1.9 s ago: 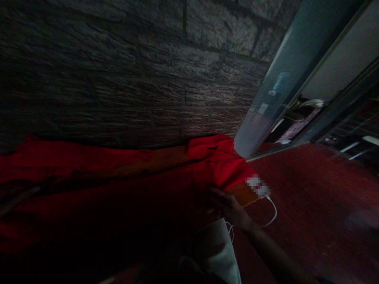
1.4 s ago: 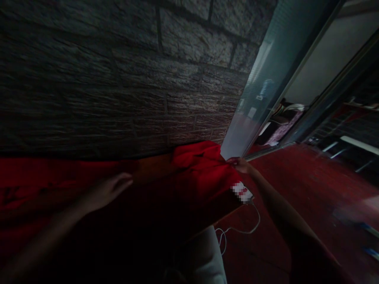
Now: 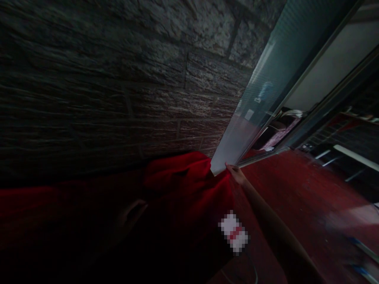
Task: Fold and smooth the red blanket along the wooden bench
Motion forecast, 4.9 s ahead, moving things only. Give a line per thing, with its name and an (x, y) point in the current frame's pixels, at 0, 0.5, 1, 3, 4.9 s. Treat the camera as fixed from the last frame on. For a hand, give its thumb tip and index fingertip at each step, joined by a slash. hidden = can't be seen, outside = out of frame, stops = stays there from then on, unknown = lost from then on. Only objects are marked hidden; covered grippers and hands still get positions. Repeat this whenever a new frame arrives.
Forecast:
long red blanket: (95, 241) (90, 246) (91, 246) (70, 272) (47, 272)
left hand: (146, 205)/(148, 207) (165, 197)/(166, 199) (166, 187)/(166, 188) (155, 206)/(157, 208) (131, 206)/(133, 208)
right hand: (226, 164)/(227, 174) (221, 179)/(219, 178) (215, 173)/(215, 172) (237, 173)/(234, 178) (214, 174)/(211, 175)

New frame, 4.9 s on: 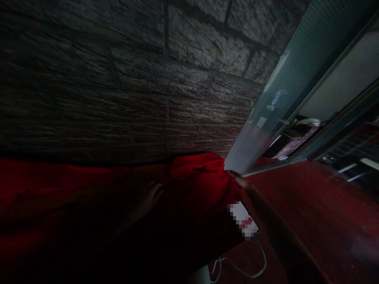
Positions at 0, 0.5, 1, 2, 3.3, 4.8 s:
long red blanket: (110, 225) (93, 248) (88, 250) (98, 244) (111, 229) (118, 224)
left hand: (162, 189)/(162, 191) (161, 191)/(159, 193) (140, 199)/(143, 195) (183, 182)/(183, 185) stops

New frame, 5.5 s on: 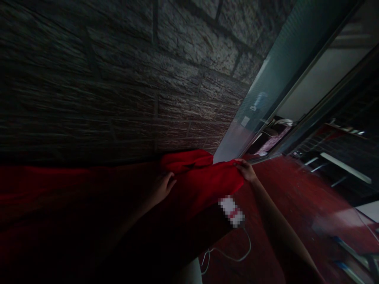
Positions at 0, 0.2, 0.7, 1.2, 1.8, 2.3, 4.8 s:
long red blanket: (107, 229) (108, 227) (123, 223) (127, 222) (130, 223) (128, 224) (108, 228)
left hand: (177, 179)/(177, 178) (206, 169)/(206, 164) (233, 160)/(232, 163) (237, 164)/(238, 162) (241, 160)/(244, 159) (240, 164)/(244, 159) (188, 176)/(186, 177)
right hand: (234, 163)/(235, 160) (238, 160)/(238, 158) (243, 164)/(243, 158) (247, 163)/(245, 163) (248, 158)/(247, 159) (246, 159)/(248, 147) unknown

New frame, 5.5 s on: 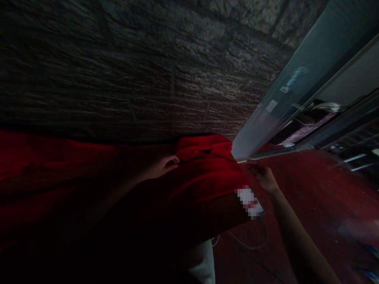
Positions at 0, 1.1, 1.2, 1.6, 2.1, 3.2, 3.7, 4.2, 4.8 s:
long red blanket: (115, 211) (110, 213) (110, 213) (108, 214) (110, 214) (91, 222) (108, 217) (83, 226) (98, 218)
left hand: (179, 165)/(180, 164) (176, 164)/(176, 167) (176, 165)/(177, 168) (178, 167)/(180, 166) (177, 165)/(179, 169) (175, 182)/(177, 166) (119, 226)/(124, 195) (89, 195)/(99, 183) (103, 186)/(107, 188)

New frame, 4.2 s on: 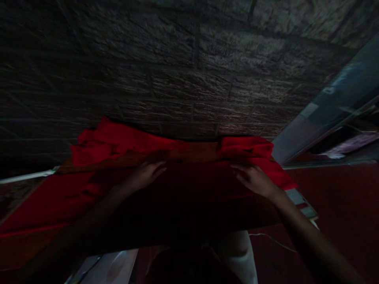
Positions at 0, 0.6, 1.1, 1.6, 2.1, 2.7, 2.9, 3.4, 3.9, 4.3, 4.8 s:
left hand: (166, 171)/(168, 165) (173, 167)/(173, 170) (172, 165)/(172, 167) (171, 165)/(172, 168) (171, 164)/(171, 167) (138, 167)/(140, 168) (144, 171)/(146, 171) (161, 169)/(163, 170) (163, 165)/(166, 168) (165, 167)/(166, 170) (144, 174)/(147, 161)
right hand: (238, 174)/(230, 166) (209, 166)/(208, 167) (210, 165)/(207, 166) (210, 164)/(209, 166) (210, 162)/(209, 164) (209, 165)/(207, 164) (208, 165)/(206, 166) (209, 163)/(208, 165) (209, 163)/(207, 165) stops

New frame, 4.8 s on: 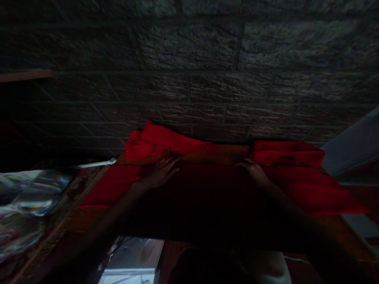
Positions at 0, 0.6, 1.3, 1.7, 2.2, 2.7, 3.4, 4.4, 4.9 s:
left hand: (178, 171)/(180, 159) (171, 179)/(171, 164) (192, 168)/(194, 165) (194, 165)/(195, 168) (195, 165)/(194, 169) (195, 165)/(195, 167) (221, 169)/(219, 168) (280, 164)/(276, 167) (283, 163)/(278, 167)
right hand: (240, 167)/(235, 167) (198, 169)/(196, 168) (199, 169)/(197, 168) (200, 169)/(198, 167) (209, 167)/(208, 167) (221, 166)/(220, 168) (296, 170)/(293, 167) (306, 166)/(300, 167) (320, 171)/(317, 173)

